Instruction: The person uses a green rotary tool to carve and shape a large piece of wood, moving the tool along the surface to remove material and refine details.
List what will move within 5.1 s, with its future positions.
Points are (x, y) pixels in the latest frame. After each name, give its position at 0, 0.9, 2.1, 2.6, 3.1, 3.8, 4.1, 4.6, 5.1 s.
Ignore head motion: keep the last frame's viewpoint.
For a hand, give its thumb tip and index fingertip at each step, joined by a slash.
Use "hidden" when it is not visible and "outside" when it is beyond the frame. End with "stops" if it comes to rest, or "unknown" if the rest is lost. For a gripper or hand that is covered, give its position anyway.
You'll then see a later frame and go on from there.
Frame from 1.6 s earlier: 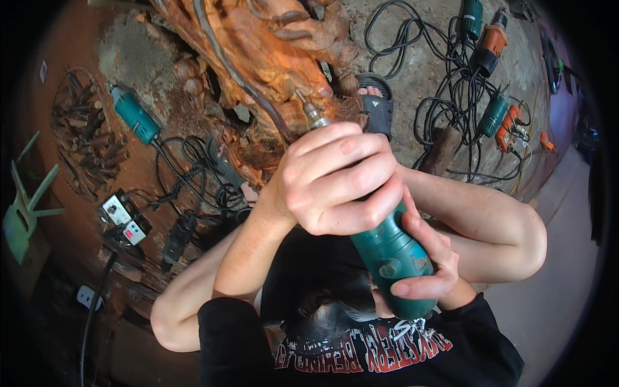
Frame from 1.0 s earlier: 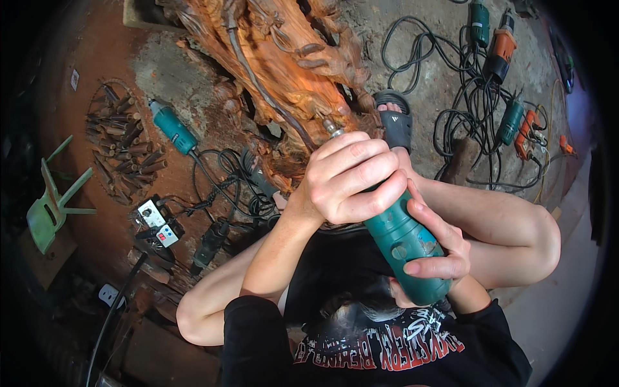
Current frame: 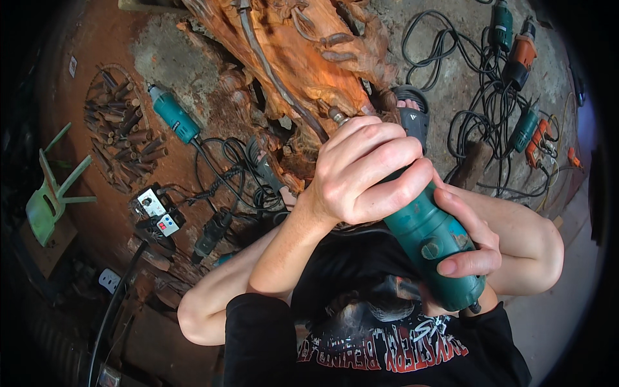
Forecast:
green rotary tool: (411, 213) (424, 240) (176, 61) (164, 68) stops
left hand: (418, 176)/(430, 161) (429, 211)/(441, 220) (159, 60)/(171, 41) (176, 68)/(155, 58) (253, 94)/(279, 78) (263, 114)/(268, 95) (256, 114)/(255, 96) (226, 103)/(233, 96) (180, 60)/(174, 67)
right hand: (425, 264)/(437, 262) (458, 332)/(476, 276) (472, 182)/(473, 148) (466, 198)/(470, 164) (490, 275)/(507, 260) (464, 280)/(478, 267) (469, 308)/(483, 301) (445, 316)/(458, 314) (471, 228)/(478, 207)

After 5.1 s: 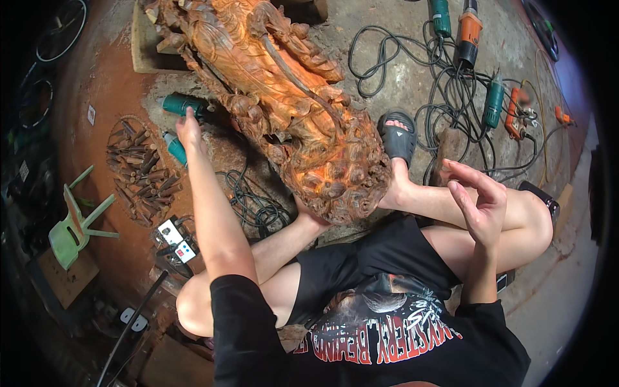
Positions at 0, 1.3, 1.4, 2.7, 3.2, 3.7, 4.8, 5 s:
green rotary tool: (176, 149) (168, 168) (163, 172) (140, 179) (520, 142) (494, 174) (373, 23) (370, 19)
left hand: (190, 107)/(184, 115) (186, 145)/(165, 159) (182, 145)/(164, 162) (134, 194)/(149, 166) (493, 242)/(490, 194) (476, 169)/(490, 158) (342, 9)/outside (339, 13)/outside
right hand: (451, 184)/(449, 163) (439, 171)/(435, 151) (433, 170)/(430, 149) (445, 185)/(440, 159) (539, 213)/(509, 155) (530, 255)/(506, 161) (403, 63)/outside (400, 60)/outside

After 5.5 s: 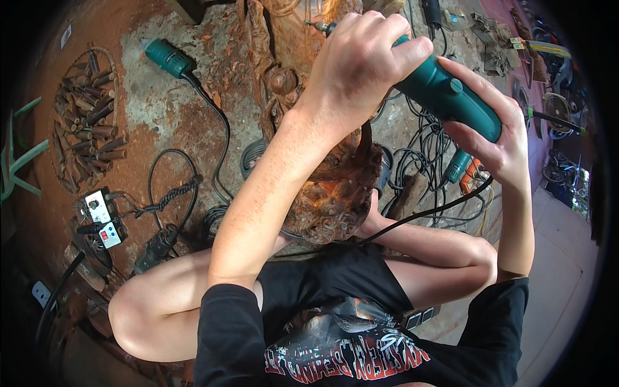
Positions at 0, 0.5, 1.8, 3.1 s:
green rotary tool: (427, 80) (430, 96) (435, 107) (438, 113)
left hand: (407, 55)/(420, 49) (404, 73)/(418, 65) (402, 90)/(418, 77) (406, 100)/(422, 87)
right hand: (447, 129)/(438, 62) (452, 145)/(439, 76) (459, 151)/(442, 83) (461, 158)/(445, 89)

